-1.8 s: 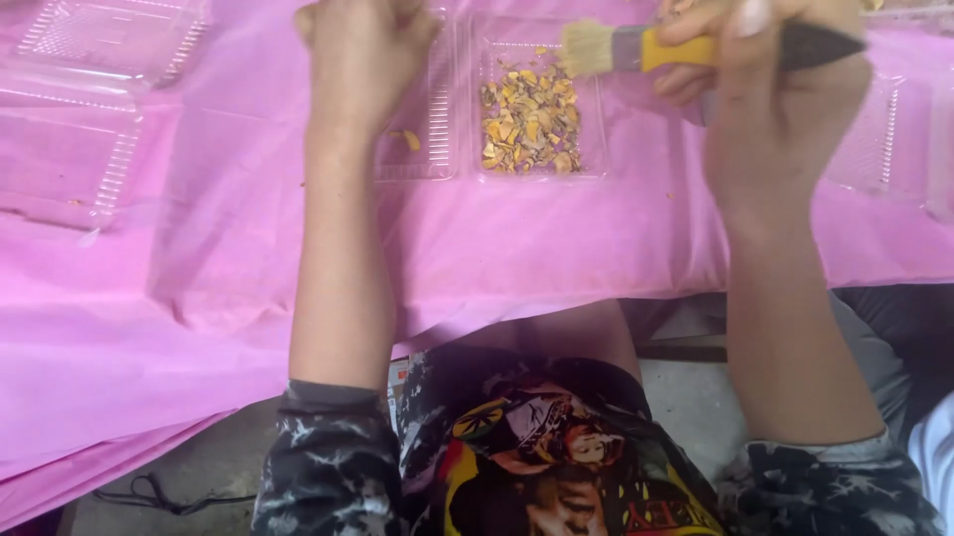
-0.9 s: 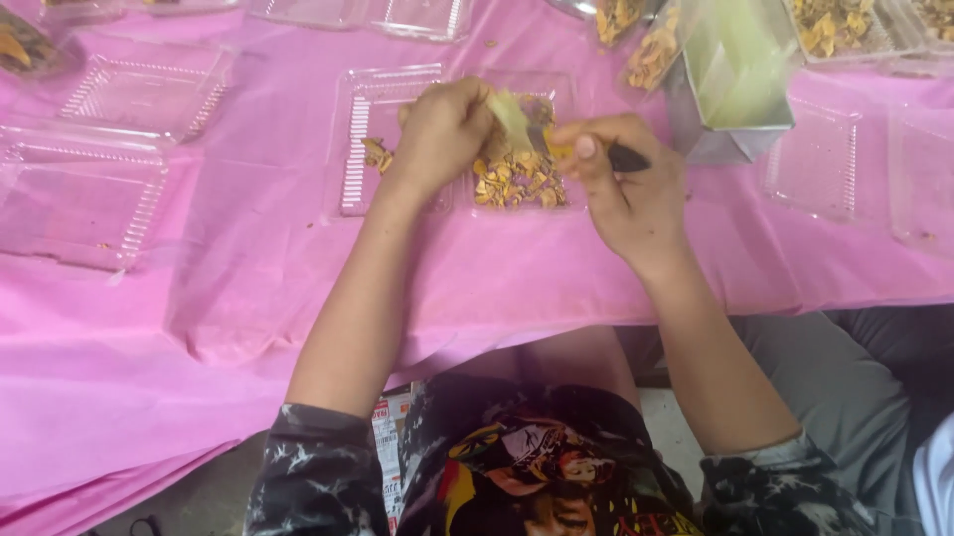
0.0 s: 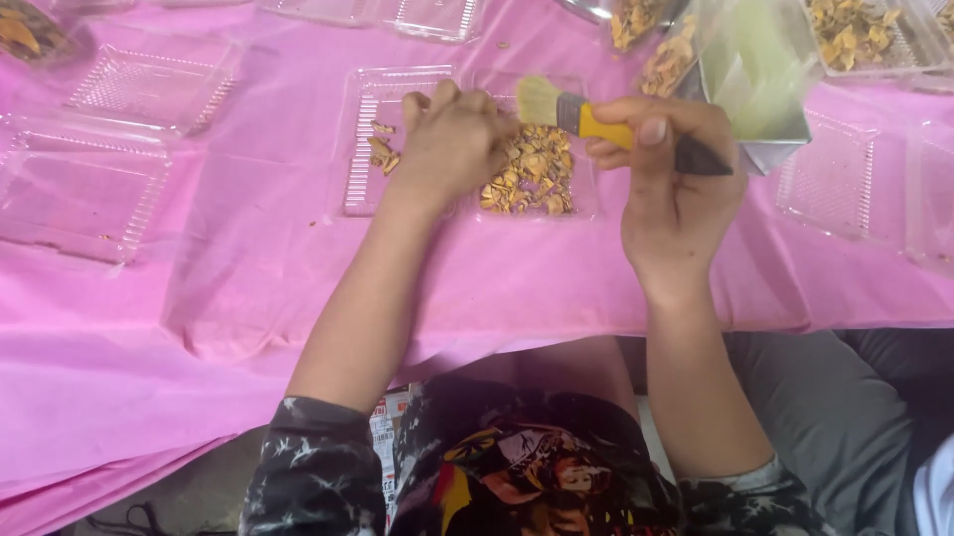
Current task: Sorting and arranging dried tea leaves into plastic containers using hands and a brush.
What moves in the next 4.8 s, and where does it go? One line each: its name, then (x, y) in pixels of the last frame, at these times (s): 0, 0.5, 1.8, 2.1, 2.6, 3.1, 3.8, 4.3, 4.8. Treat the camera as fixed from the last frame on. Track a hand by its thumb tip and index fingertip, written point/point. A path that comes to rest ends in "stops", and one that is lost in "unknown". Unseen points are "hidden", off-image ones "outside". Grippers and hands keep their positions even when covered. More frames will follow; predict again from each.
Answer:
yellow and black handled paintbrush: (614, 128) (621, 113) (684, 121) (593, 149) (578, 144) (699, 156) (714, 168) (714, 165) (646, 162)
dried yellow leaf piece: hidden hidden hidden (499, 122) (455, 70) hidden hidden hidden hidden
left hand: (501, 154)/(504, 140) (495, 96)/(507, 75) (474, 168)/(479, 169) (490, 131)/(507, 133) (462, 88)/(468, 76) (362, 121)/(348, 110) (529, 168)/(521, 162) (540, 171)/(525, 166) (516, 114)/(503, 120)
right hand: (654, 130)/(623, 117) (631, 135)/(599, 113) (738, 98)/(704, 100) (629, 137)/(599, 134) (599, 126)/(571, 127) (761, 141)/(726, 136) (762, 146)/(739, 153) (761, 146)/(738, 152) (679, 154)/(646, 167)

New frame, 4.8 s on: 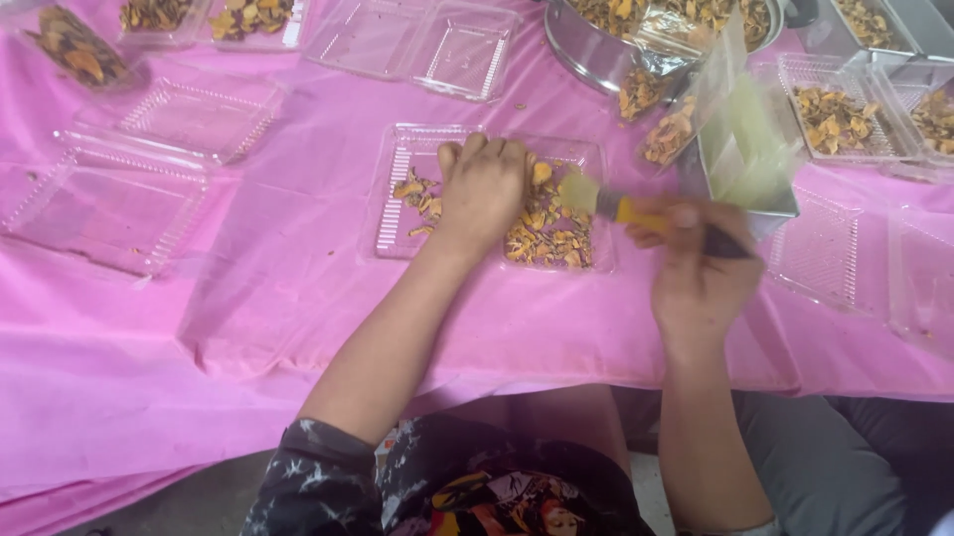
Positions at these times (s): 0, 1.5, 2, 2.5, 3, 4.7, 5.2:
yellow and black handled paintbrush: (648, 217) (663, 215) (673, 221) (631, 219) (605, 218) hidden hidden
dried yellow leaf piece: hidden hidden hidden (544, 173) (538, 130) hidden hidden
left hand: (530, 164)/(517, 169) (540, 162)/(546, 158) (512, 189)/(508, 180) (539, 178)/(543, 181) (538, 142)/(538, 142) (557, 213)/(542, 206) (603, 214)/(595, 226)
right hand: (679, 213)/(648, 222) (694, 226)/(655, 216) (729, 220)/(698, 218) (661, 207)/(632, 211) (634, 215)/(618, 210) unknown

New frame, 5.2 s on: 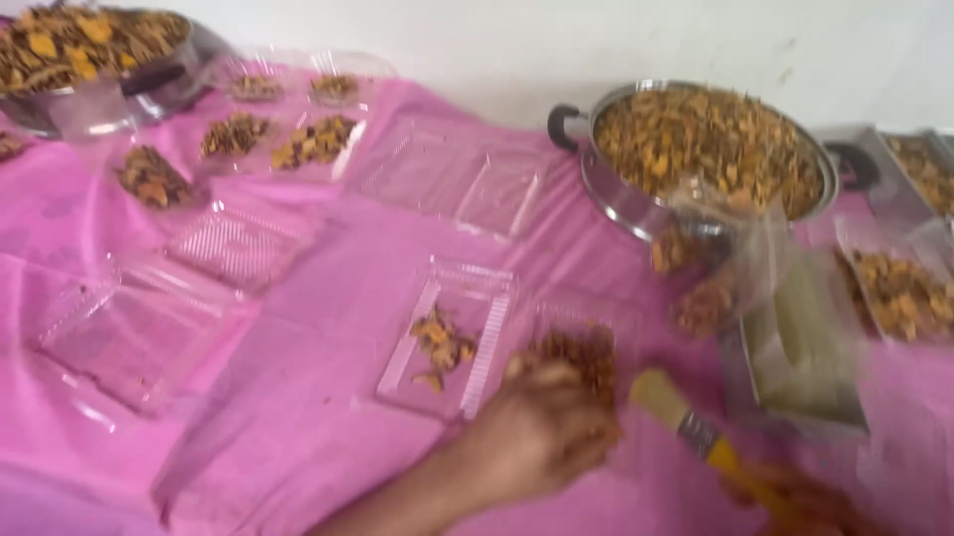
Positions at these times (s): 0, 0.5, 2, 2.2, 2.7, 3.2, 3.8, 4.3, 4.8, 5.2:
yellow and black handled paintbrush: hidden (759, 532) outside (752, 498) (735, 462) (700, 504) outside (640, 508) outside (686, 506)
left hand: (616, 431)/(606, 445) (602, 358)/(608, 343) (557, 364)/(539, 385) (591, 325)/(602, 324) (585, 326)/(598, 323) (452, 303)/(431, 308) (532, 361)/(542, 374) (554, 337)/(548, 320) unknown

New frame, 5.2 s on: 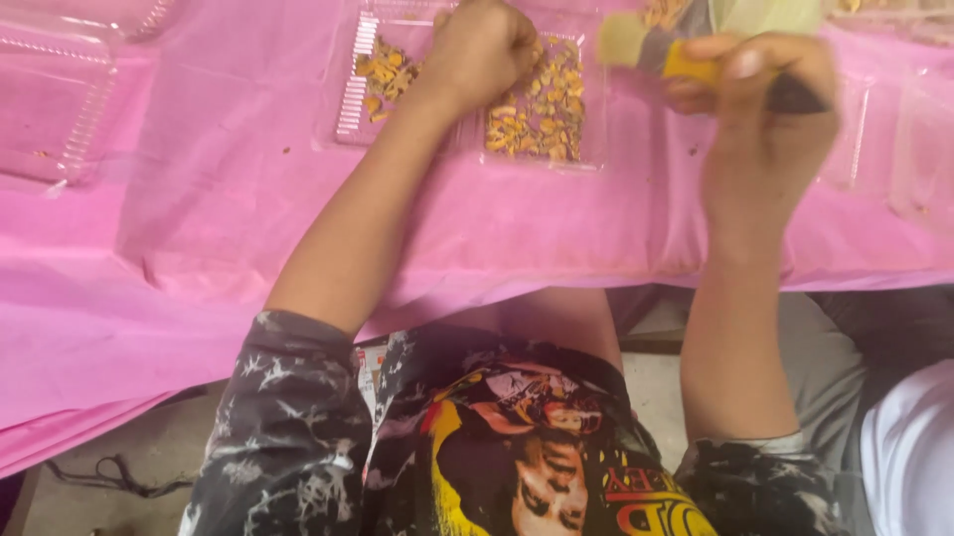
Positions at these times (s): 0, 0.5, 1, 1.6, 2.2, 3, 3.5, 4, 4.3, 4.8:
yellow and black handled paintbrush: (704, 67) (613, 101) (599, 83) (715, 90) (630, 90) (640, 63) (654, 49) (700, 41) (724, 71) (645, 46)
dried yellow leaf piece: hidden (535, 16) outside hidden hidden hidden hidden hidden hidden hidden
left hand: (524, 58)/(525, 74) (540, 1)/outside outside (486, 99)/(482, 107) outside (528, 44)/(527, 58) (534, 23)/(545, 30) (404, 28)/(407, 43) (535, 100)/(512, 105) (528, 14)/(542, 13)
right hand: (757, 50)/(740, 58) (653, 88)/(630, 85) (648, 80)/(613, 73) (775, 79)/(741, 76) (660, 73)/(632, 78) (679, 75)/(670, 76) (686, 71)/(672, 57) (726, 32)/(722, 33) (791, 58)/(770, 61) (655, 72)/(636, 56)

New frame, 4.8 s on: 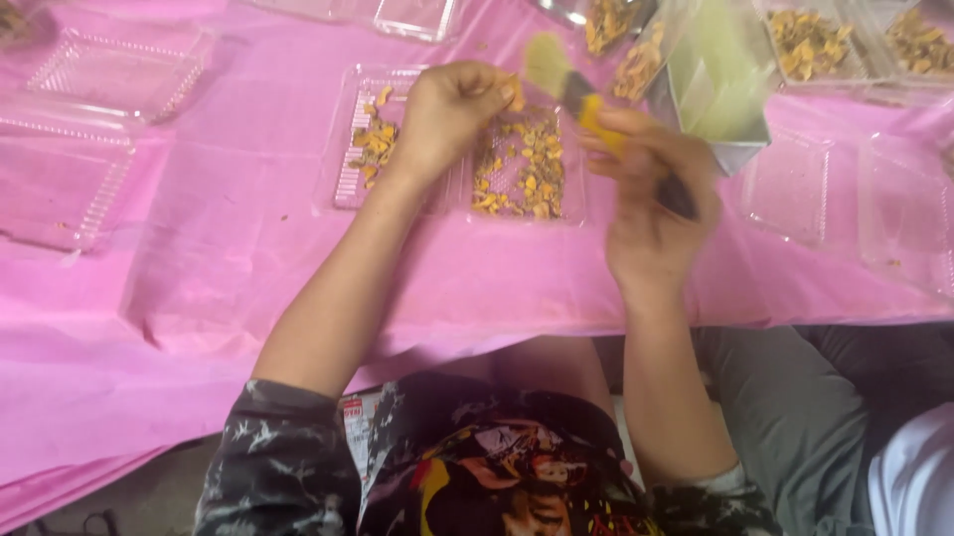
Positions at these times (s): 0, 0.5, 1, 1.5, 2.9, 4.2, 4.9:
yellow and black handled paintbrush: (605, 128) (703, 185) (726, 185) (586, 148) (602, 155) (712, 175) (669, 187)
dried yellow leaf piece: hidden hidden (510, 125) (501, 87) hidden hidden hidden
left hand: (507, 88)/(520, 87) (486, 155)/(481, 147) (500, 123)/(499, 137) (499, 85)/(505, 78) (524, 130)/(527, 134) (527, 157)/(520, 174) (436, 102)/(422, 123)
right hand: (615, 152)/(598, 135) (771, 191)/(758, 185) (802, 194)/(750, 169) (622, 121)/(599, 127) (644, 161)/(616, 149) (767, 172)/(746, 169) (715, 195)/(697, 177)

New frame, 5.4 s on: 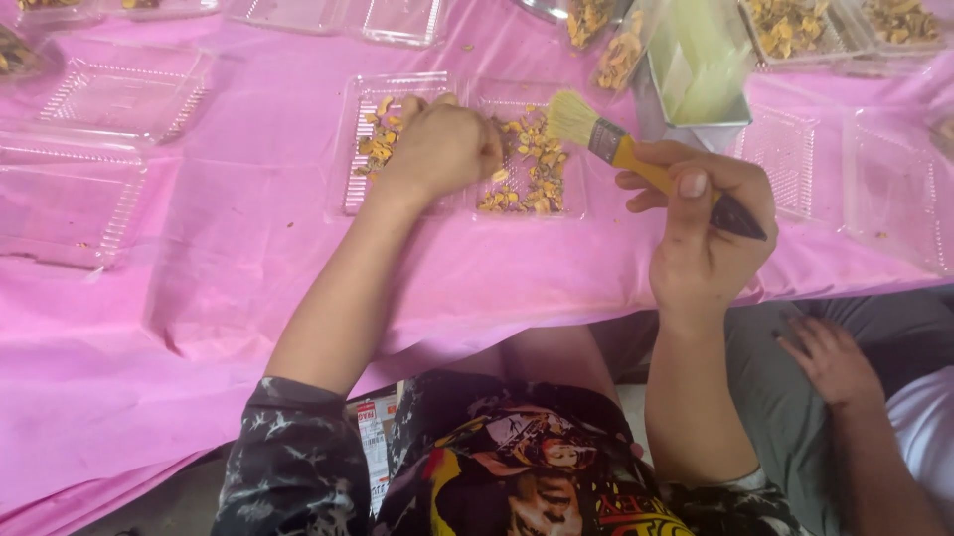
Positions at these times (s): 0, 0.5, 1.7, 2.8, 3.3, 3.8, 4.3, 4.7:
yellow and black handled paintbrush: (648, 168) (581, 164) (644, 164) (646, 167) (613, 156) (608, 164) (638, 171) (649, 173)
left hand: (488, 154)/(490, 171) (511, 116)/(521, 119) (484, 143)/(485, 156) (472, 158)/(481, 160) (504, 132)/(514, 129) (405, 126)/(409, 133) (523, 212)/(511, 210) (504, 170)/(484, 181)
right hand: (695, 175)/(682, 168) (619, 170)/(606, 159) (681, 163)/(667, 164) (682, 172)/(669, 164) (637, 175)/(619, 160) (632, 165)/(617, 154) (675, 174)/(666, 168) (685, 170)/(673, 166)

